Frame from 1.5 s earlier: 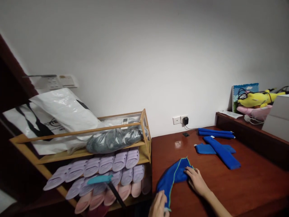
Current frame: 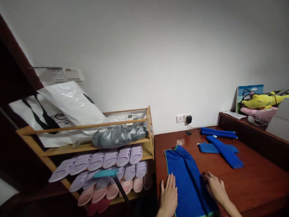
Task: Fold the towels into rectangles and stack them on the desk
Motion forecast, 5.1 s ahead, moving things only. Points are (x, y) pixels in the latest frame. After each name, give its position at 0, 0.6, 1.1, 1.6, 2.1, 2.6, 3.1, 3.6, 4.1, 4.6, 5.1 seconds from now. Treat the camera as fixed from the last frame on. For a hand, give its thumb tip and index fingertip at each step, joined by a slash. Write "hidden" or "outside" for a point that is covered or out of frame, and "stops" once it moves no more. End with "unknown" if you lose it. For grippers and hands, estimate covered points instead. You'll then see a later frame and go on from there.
blue towel with green trim: (186, 182) (191, 189) (197, 189) (202, 187) (195, 184) (194, 180) (194, 177) (199, 184) (198, 183) stops
rolled dark blue towel: (225, 151) (225, 151) (225, 151) (225, 151) (225, 151) (235, 149) (239, 148) stops
folded lighter blue towel: (210, 148) (210, 148) (210, 148) (210, 148) (210, 148) (222, 145) (225, 147) stops
left hand: (174, 189)/(176, 176) (171, 195)/(172, 181) (181, 192)/(179, 177) (181, 194)/(180, 179) (172, 187)/(172, 175) unknown
right hand: (206, 184)/(199, 175) (209, 180)/(208, 172) (182, 181)/(181, 171) (231, 174)/(229, 167) (201, 164)/(202, 159) (203, 144)/(205, 142) (218, 178)/(215, 167) (233, 179)/(231, 173) (233, 171)/(233, 164) (228, 165)/(229, 161) (223, 162)/(224, 156)

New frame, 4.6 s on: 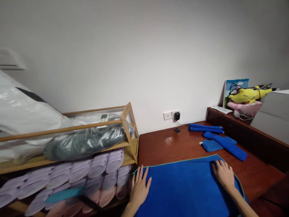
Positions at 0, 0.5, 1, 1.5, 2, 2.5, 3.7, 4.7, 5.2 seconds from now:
blue towel with green trim: (184, 188) (182, 186) (182, 179) (182, 178) (187, 186) (189, 190) (188, 179) (182, 163) (189, 176)
left hand: (149, 177)/(147, 167) (146, 175)/(143, 166) (151, 169)/(149, 160) (150, 163)/(148, 155) (157, 193)/(155, 178) (154, 216)/(151, 196) (148, 195)/(147, 180) (151, 164)/(148, 157) (154, 166)/(151, 157)
right hand: (214, 164)/(216, 159) (210, 160)/(211, 153) (207, 153)/(210, 148) (206, 149)/(210, 148) (229, 192)/(223, 179) (237, 194)/(233, 179) (205, 169)/(205, 163) (201, 146)/(202, 143) (208, 191)/(206, 176)

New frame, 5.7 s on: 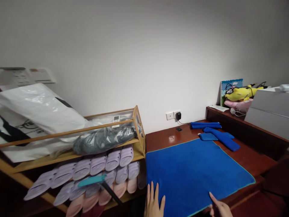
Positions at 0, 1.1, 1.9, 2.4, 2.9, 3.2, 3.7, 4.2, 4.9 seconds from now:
blue towel with green trim: (192, 173) (196, 167) (193, 166) (188, 176) (184, 167) (182, 169) (182, 163) (180, 161) (182, 188)
left hand: (162, 195)/(157, 183) (166, 169)/(167, 163) (179, 139)/(177, 138) (157, 141)/(157, 139) (143, 148)/(144, 143) (137, 144)/(139, 140) (141, 144)/(141, 141) (141, 141)/(141, 141) (125, 169)/(124, 171)

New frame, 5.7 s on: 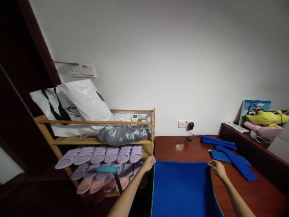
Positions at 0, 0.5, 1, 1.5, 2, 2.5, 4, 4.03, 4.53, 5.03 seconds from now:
blue towel with green trim: (183, 188) (181, 184) (182, 186) (183, 191) (185, 192) (185, 190) (186, 189) (185, 187) (182, 181) (181, 182)
left hand: (158, 161)/(157, 159) (163, 167)/(167, 159) (166, 168)/(165, 160) (167, 184)/(165, 172) (170, 196)/(169, 181) (174, 204)/(172, 188) (170, 179)/(171, 168) (171, 176)/(171, 165) (168, 168)/(166, 159) (166, 190)/(163, 178)
right hand: (208, 163)/(209, 165) (190, 164)/(189, 159) (196, 169)/(198, 162) (193, 184)/(197, 174) (196, 192)/(199, 180) (192, 200)/(193, 185) (181, 181)/(181, 170) (178, 177)/(178, 167) (193, 167)/(198, 161) (195, 194)/(198, 181)

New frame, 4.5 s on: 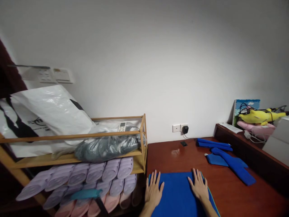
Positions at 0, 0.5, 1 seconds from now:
blue towel with green trim: (179, 195) (178, 197) (178, 179)
left hand: (163, 182)/(160, 171) (161, 210)/(158, 195) (163, 185)/(162, 172)
right hand: (190, 177)/(195, 168) (195, 210)/(196, 192) (185, 179)/(188, 169)

